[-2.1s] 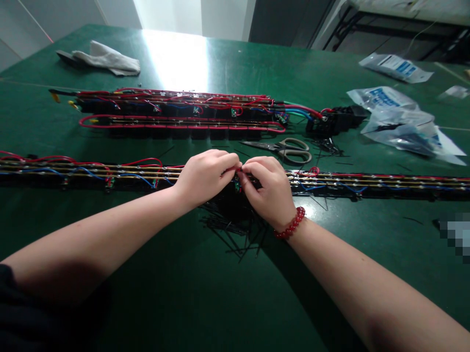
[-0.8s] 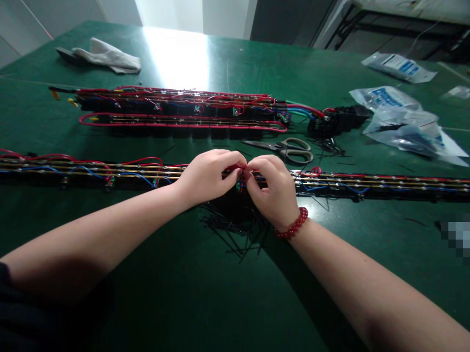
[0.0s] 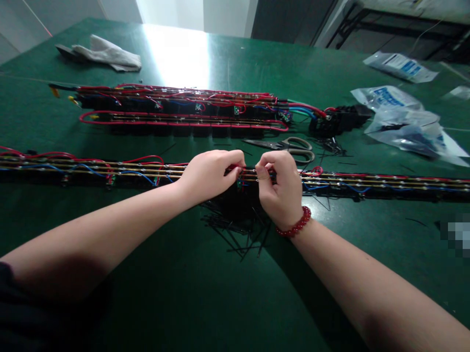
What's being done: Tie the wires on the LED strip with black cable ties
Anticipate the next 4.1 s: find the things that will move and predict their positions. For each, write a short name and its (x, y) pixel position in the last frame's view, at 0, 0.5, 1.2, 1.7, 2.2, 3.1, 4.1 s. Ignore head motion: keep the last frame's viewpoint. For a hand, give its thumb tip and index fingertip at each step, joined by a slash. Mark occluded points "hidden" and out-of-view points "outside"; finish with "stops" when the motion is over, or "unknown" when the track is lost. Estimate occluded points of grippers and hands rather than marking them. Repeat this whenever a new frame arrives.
left hand: (236, 168)/(240, 171) (236, 167)/(240, 169) (235, 161)/(237, 164) (236, 162)/(239, 163) (234, 160)/(237, 160) (233, 157)/(237, 158) (227, 187)/(221, 194)
right hand: (260, 164)/(257, 170) (254, 169)/(246, 167) (246, 175)/(237, 170) stops

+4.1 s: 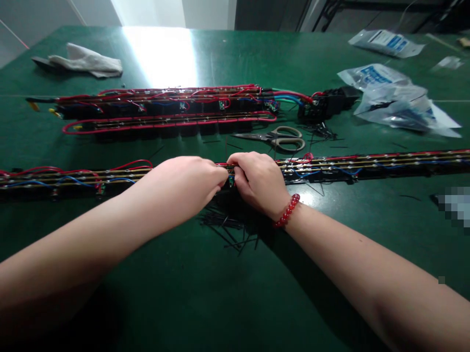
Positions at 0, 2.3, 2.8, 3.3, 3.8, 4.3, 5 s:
black cable tie: hidden (220, 171) (246, 155) (242, 160) (237, 163) stops
left hand: (217, 184)/(213, 191) (192, 194)/(185, 206) (229, 180)/(225, 173) (230, 179)/(231, 166) (224, 178)/(230, 166) (230, 179)/(231, 169) (234, 177)/(233, 168)
right hand: (236, 169)/(228, 166) (234, 169)/(232, 170) (257, 138)/(260, 137) (247, 153)/(246, 151) (241, 162)/(235, 163) stops

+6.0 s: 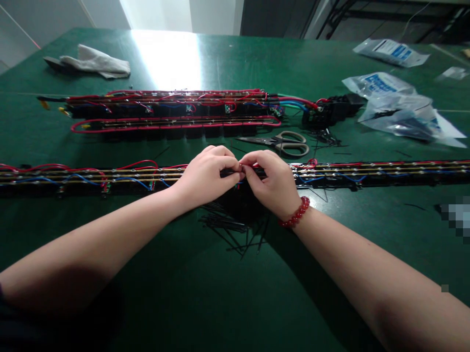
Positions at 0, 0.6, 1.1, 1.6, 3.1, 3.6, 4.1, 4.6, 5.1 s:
left hand: (240, 173)/(237, 177) (236, 173)/(234, 176) (238, 169)/(235, 176) (240, 168)/(236, 176) (236, 164)/(236, 168) stops
right hand: (245, 166)/(239, 167) (244, 166)/(239, 167) (248, 168)/(246, 168) (248, 168)/(253, 171) (241, 172)/(248, 179) (240, 173)/(246, 180) (239, 173)/(241, 173) (241, 171)/(240, 173) (242, 171)/(240, 173)

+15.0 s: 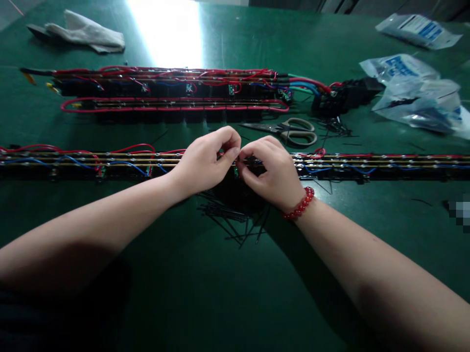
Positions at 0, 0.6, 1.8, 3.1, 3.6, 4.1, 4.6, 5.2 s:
gray-handled scissors: (285, 130) (285, 130) (285, 130) (285, 130) (287, 122) hidden (268, 221) (263, 209)
left hand: (233, 150)/(236, 153) (236, 145)/(235, 150) (235, 167)/(239, 163) (242, 157)/(230, 158) (242, 154)/(230, 157) (235, 150)/(234, 155) (234, 140)/(234, 146) (235, 144)/(235, 147)
right hand: (244, 163)/(240, 164) (241, 166)/(242, 167) (242, 169)/(239, 173) (329, 110)/(319, 112) (297, 129)/(298, 120) unknown

